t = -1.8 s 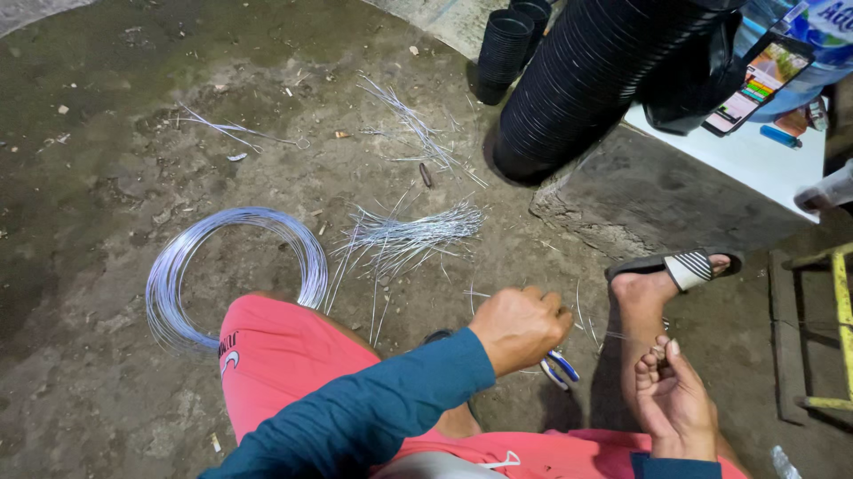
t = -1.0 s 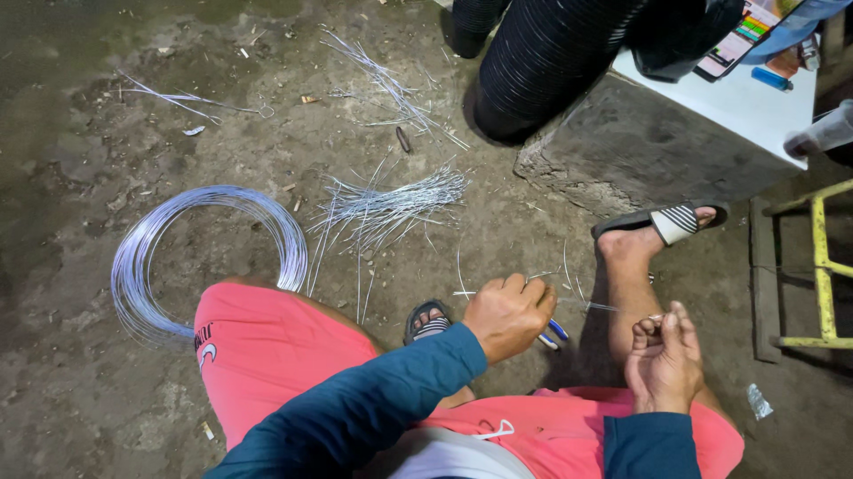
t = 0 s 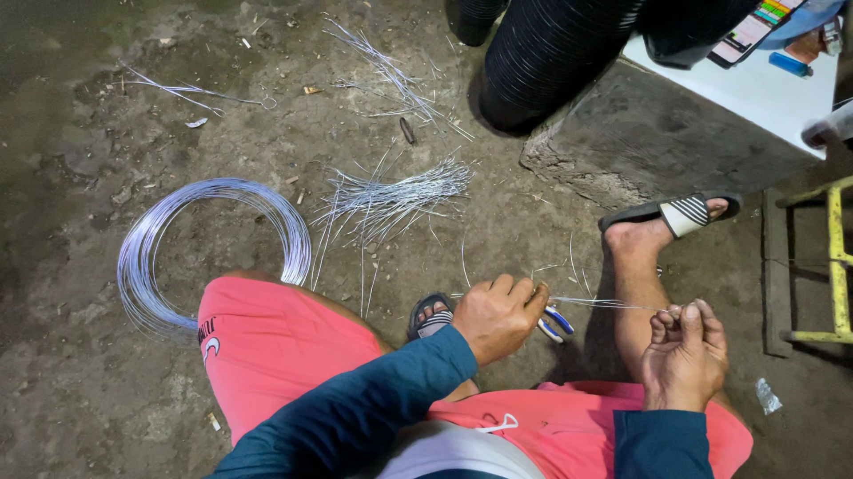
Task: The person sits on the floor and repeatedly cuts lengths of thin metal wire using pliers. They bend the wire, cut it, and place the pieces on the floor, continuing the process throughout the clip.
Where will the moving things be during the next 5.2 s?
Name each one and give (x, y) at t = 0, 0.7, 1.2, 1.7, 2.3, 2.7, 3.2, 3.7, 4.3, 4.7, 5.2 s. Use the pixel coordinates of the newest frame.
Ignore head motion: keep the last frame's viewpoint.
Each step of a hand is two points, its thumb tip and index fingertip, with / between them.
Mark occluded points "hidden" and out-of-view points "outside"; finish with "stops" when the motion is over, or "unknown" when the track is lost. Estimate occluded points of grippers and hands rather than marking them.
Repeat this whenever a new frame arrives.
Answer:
thin wire strands with a looped end: (557, 299) (532, 297) (524, 304) (494, 316) (506, 317) (509, 319) (504, 330) (506, 334) (496, 320) (504, 327) (488, 316)
left hand: (532, 311)/(540, 288) (515, 305)/(515, 291) (502, 309)/(505, 294) (584, 324)/(602, 296) (586, 327)/(595, 313) (584, 329)/(588, 319) (584, 340)/(591, 331) (562, 338)/(573, 329) (559, 321)/(560, 312) (561, 337)/(568, 329) (552, 327)/(558, 320)
right hand: (693, 310)/(701, 306) (680, 312)/(661, 307) (637, 313)/(624, 312) (597, 309)/(587, 315) (586, 320)/(579, 324) (629, 327)/(612, 315) (605, 332)/(600, 334) (588, 331)/(582, 329) (568, 333)/(579, 324) (592, 331)/(597, 324) (563, 344)/(556, 345)

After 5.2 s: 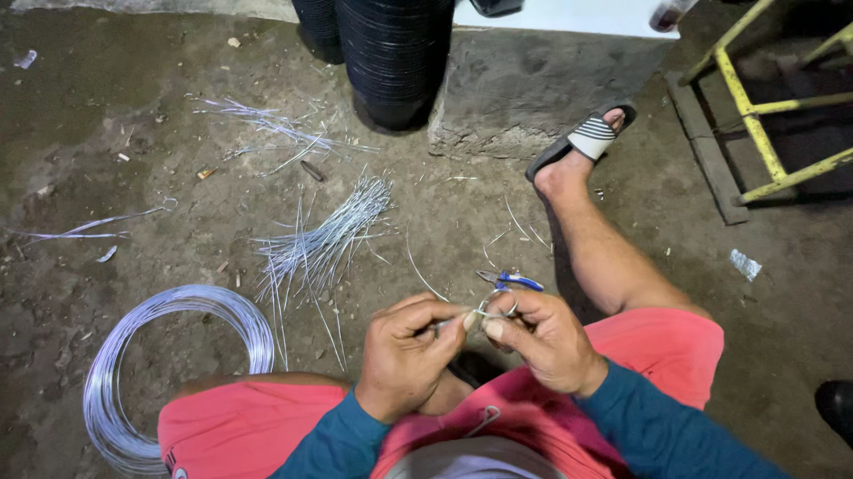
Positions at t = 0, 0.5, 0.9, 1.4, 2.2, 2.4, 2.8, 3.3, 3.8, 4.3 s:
thin wire strands with a looped end: (407, 338) (409, 354) (415, 354) (407, 354) (414, 362) (412, 354) (386, 337) (406, 350) (411, 363) (401, 354)
left hand: (462, 324)/(466, 315) (467, 329)/(469, 315) (473, 349)/(475, 340) (457, 322)/(457, 308) (474, 357)/(475, 349) (468, 343)/(469, 334) (455, 341)/(462, 320) (462, 339)/(463, 325) (469, 356)/(470, 347) (465, 385)/(479, 352)
right hand: (493, 328)/(490, 330) (494, 322)/(501, 313) (493, 326)/(494, 331) (487, 319)/(487, 327) (490, 339)/(492, 346) (490, 333)/(482, 341) (488, 323)/(486, 327) (484, 341)/(486, 313) (496, 342)/(500, 342) (502, 338)/(497, 338)

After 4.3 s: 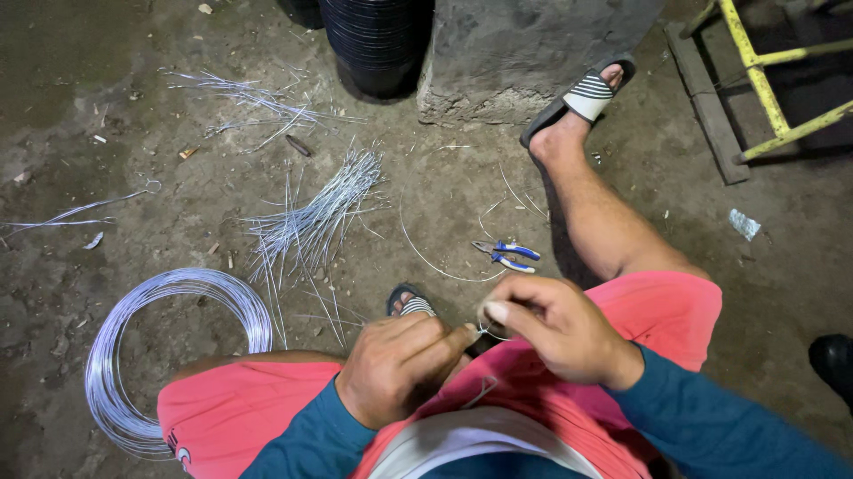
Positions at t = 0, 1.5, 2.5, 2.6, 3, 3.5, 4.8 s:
thin wire strands with a looped end: (393, 335) (393, 347) (395, 338) (395, 338) (388, 335) (388, 295) (437, 160)
left hand: (459, 365)/(472, 332) (468, 341)/(469, 334) (477, 370)/(472, 362) (476, 366)/(466, 361) (460, 375)/(459, 362) (428, 323)/(432, 302) (398, 260)/(396, 256)
right hand: (497, 315)/(492, 316) (491, 333)/(496, 319) (496, 343)/(505, 358) (494, 340)/(507, 356) (490, 349)/(492, 352) (484, 314)/(488, 311) (512, 258)/(516, 246)

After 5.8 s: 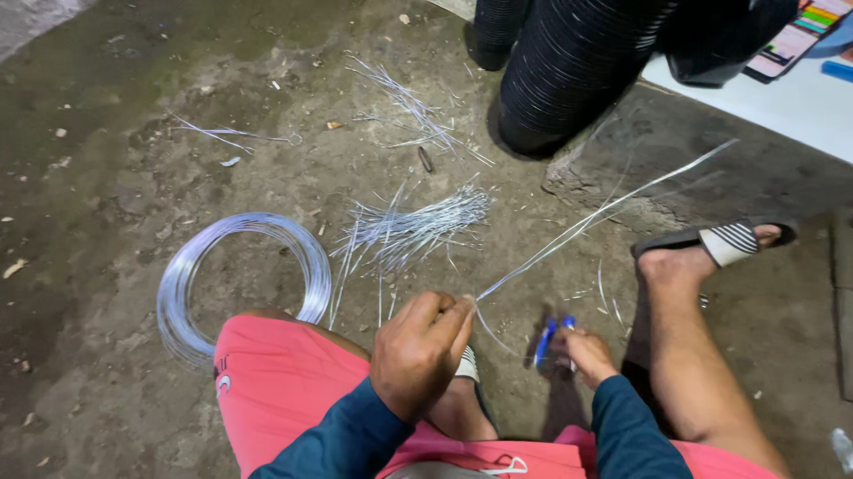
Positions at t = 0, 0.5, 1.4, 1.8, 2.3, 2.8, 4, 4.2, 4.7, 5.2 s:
thin wire strands with a looped end: (580, 226) (625, 261) (611, 290) (612, 285) (623, 281) (636, 283) (631, 275) (636, 275) (660, 287) (653, 305)
pliers with blue and cream handles: (556, 335) (548, 380) (538, 388) (542, 388) (544, 394) (544, 398) (551, 401) (555, 402) (563, 402) (563, 410)
left hand: (469, 318)/(469, 304) (490, 345)/(495, 320) (496, 361)/(499, 343) (500, 359)/(505, 344) (506, 351)/(507, 347) (510, 349)/(513, 353) (510, 353)/(519, 363) (514, 354)/(521, 365) (522, 376)/(519, 352) (513, 386)/(524, 348)
right hand: (559, 329)/(552, 320) (540, 402)/(534, 391) (527, 408)/(530, 385) (532, 408)/(538, 402) (531, 415)/(533, 397) (528, 414)/(533, 401) (536, 413)/(543, 394) (537, 413)/(545, 389) (552, 415)/(557, 396) (545, 429)/(544, 411)

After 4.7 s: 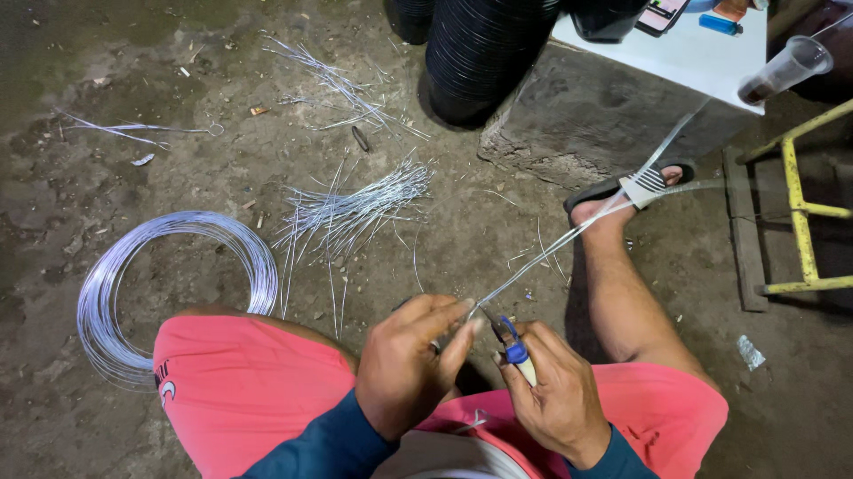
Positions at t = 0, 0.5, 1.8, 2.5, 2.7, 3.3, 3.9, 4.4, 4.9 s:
thin wire strands with a looped end: (584, 226) (580, 245) (598, 247) (607, 254) (613, 254) (612, 260) (583, 250) (639, 287) (602, 253)
pliers with blue and cream handles: (513, 350) (514, 358) (511, 353) (515, 359) (513, 356) (516, 359) (556, 321) (567, 304) (545, 297)
left hand: (471, 331)/(467, 309) (463, 340)/(468, 302) (471, 321)/(481, 319) (469, 326)/(480, 336) (467, 328)/(480, 338) (467, 331)/(483, 344) (483, 334)/(490, 329) (487, 353)/(490, 340) (495, 365)/(491, 366)
right hand: (505, 364)/(507, 346) (500, 378)/(497, 363) (498, 365)/(504, 350) (507, 372)/(513, 361) (503, 368)/(508, 358) (500, 365)/(504, 345) (542, 331)/(516, 322) (544, 326)/(530, 317) (527, 322)/(510, 313)

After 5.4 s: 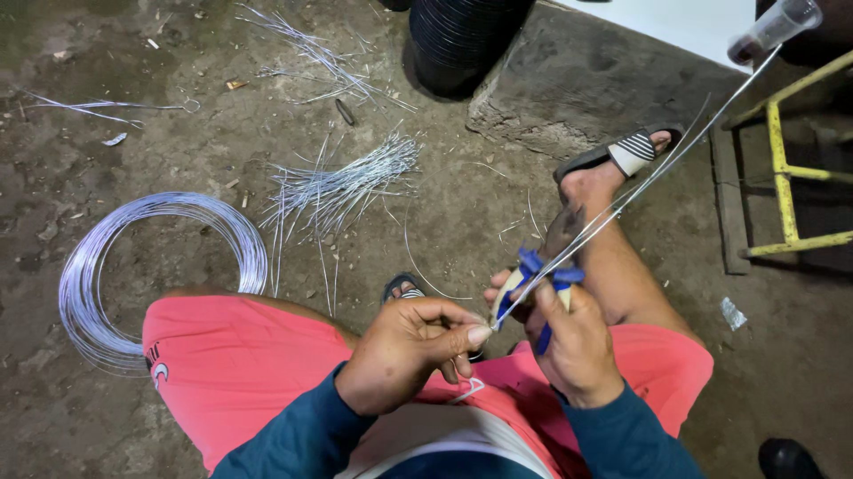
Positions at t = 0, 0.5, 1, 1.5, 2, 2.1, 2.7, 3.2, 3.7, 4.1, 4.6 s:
thin wire strands with a looped end: (606, 217) (588, 215) (562, 215) (534, 217) (522, 172) (483, 174) (437, 175) (388, 238) (370, 257) (422, 281) (447, 309)
pliers with blue and cream handles: (548, 270) (514, 356) (510, 351) (501, 341) (502, 302) (506, 294) (492, 297) (490, 318) (477, 336) (527, 252) (542, 238)
left hand: (477, 335)/(482, 335) (463, 326)/(470, 324) (462, 317)/(469, 319) (454, 305)/(462, 307) (462, 303)/(467, 297) (462, 306)/(469, 303) (460, 304)/(464, 303) (387, 232)/(400, 222) (341, 196)/(361, 187) (456, 251)/(461, 243) (484, 285)/(490, 281)
right hand: (542, 290)/(511, 289) (498, 373)/(494, 364) (494, 365)/(497, 352) (494, 355)/(491, 338) (471, 324)/(471, 318) (476, 319)/(475, 319) (471, 327)/(472, 327) (483, 343)/(484, 349) (468, 355)/(465, 355) (501, 269)/(501, 255) (509, 257)/(504, 252)

